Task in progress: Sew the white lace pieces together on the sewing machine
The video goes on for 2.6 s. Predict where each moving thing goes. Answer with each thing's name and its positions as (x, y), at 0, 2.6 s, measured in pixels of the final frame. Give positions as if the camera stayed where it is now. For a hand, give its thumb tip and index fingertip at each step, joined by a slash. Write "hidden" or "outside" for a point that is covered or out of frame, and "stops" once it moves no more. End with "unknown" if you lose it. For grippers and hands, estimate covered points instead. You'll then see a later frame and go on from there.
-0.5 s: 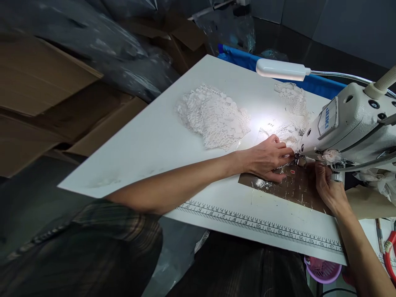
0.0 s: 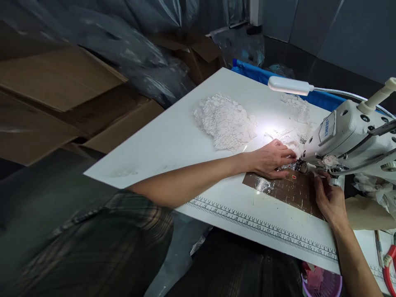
white lace piece: (289, 144) (274, 154)
right hand: (315, 177)/(314, 174) (294, 127)/(294, 126)

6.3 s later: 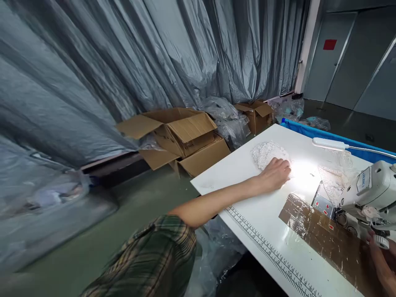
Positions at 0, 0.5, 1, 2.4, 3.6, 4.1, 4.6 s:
white lace piece: (280, 165) (296, 203) (299, 218) (316, 221) stops
left hand: (287, 177)/(287, 176) (302, 200)/(299, 195) (308, 205)/(303, 204) (322, 224)/(329, 215) (324, 227)/(323, 231) (325, 227)/(323, 230) (327, 222)/(325, 221)

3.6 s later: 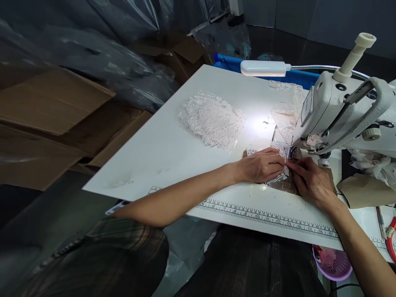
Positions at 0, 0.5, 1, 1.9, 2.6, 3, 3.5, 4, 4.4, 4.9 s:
white lace piece: (275, 167) (275, 166) (276, 165) (276, 165) (275, 163) (277, 161) (276, 161) (277, 163) (277, 162) (278, 158)
left hand: (282, 169)/(282, 172) (282, 169)/(282, 171) (283, 164)/(282, 163) (284, 164)/(286, 164) (285, 161)/(289, 161) (284, 161)/(288, 161) (284, 161)/(288, 160) (285, 161)/(288, 162) (285, 159)/(288, 159) (288, 154)/(288, 153)
right hand: (294, 172)/(285, 162) (300, 174)/(287, 168) (296, 179)/(283, 172) (295, 179)/(283, 169) (295, 177)/(284, 167) (295, 177)/(284, 166) (295, 176)/(284, 166) (296, 175)/(284, 166) (295, 174)/(285, 163) (301, 167)/(294, 156)

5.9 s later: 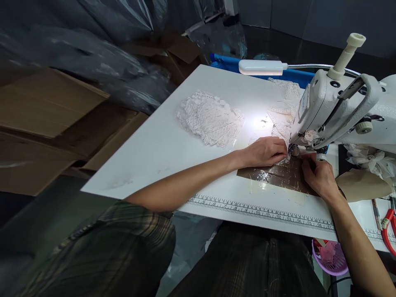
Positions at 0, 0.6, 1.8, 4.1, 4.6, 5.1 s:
white lace piece: (278, 150) (276, 151) (271, 147) (280, 121) stops
white lace piece: hidden hidden hidden (212, 122) (260, 171) (260, 168)
left hand: (285, 155)/(286, 157) (286, 154)/(285, 156) (282, 160)/(283, 162) (219, 125)/(217, 127) (270, 166)/(265, 158) (269, 155)/(268, 152)
right hand: (304, 160)/(299, 159) (303, 161)/(296, 155) (294, 166)/(285, 159) unknown

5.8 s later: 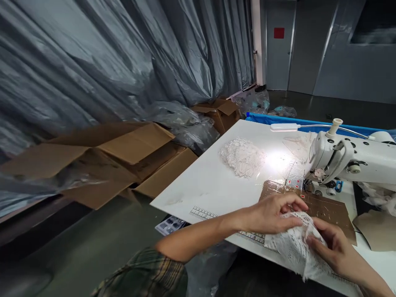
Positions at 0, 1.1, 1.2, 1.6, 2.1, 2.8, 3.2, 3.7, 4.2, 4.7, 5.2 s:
white lace piece: (298, 243) (288, 208) (288, 208) (282, 202) (292, 192) (292, 190) (292, 190) (293, 186) stops
left hand: (304, 222)/(307, 210) (301, 196)/(300, 197) (301, 198)/(299, 197) (299, 186)/(292, 188) (296, 204)/(296, 199) (297, 199)/(295, 201) (295, 199)/(294, 204) (296, 197)/(299, 200) stops
right hand: (302, 239)/(292, 225) (301, 203)/(298, 200) (302, 201)/(299, 204) (293, 196)/(295, 198) (311, 194)/(305, 188) (315, 201)/(304, 193) (309, 203)/(302, 191) (318, 202)/(305, 194) (313, 209)/(299, 206) (313, 210)/(300, 207) (315, 205)/(301, 199)

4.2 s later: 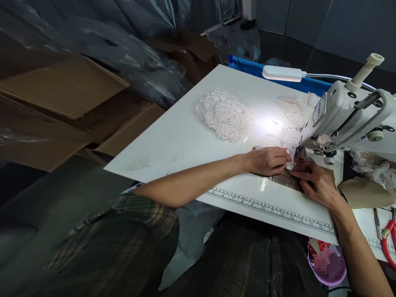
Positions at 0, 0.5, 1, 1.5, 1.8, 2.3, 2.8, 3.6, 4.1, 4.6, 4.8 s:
left hand: (284, 164)/(286, 167) (286, 165)/(288, 166) (285, 165)/(289, 166) (288, 162)/(287, 159) (285, 165)/(287, 161) (285, 165)/(286, 162) (287, 168)/(289, 159) stops
right hand: (301, 177)/(288, 174) (301, 177)/(288, 174) (304, 173)/(291, 167) (300, 174)/(288, 168) (300, 174)/(288, 168) (299, 174)/(289, 167) (300, 174)/(289, 168) (301, 173)/(290, 167) stops

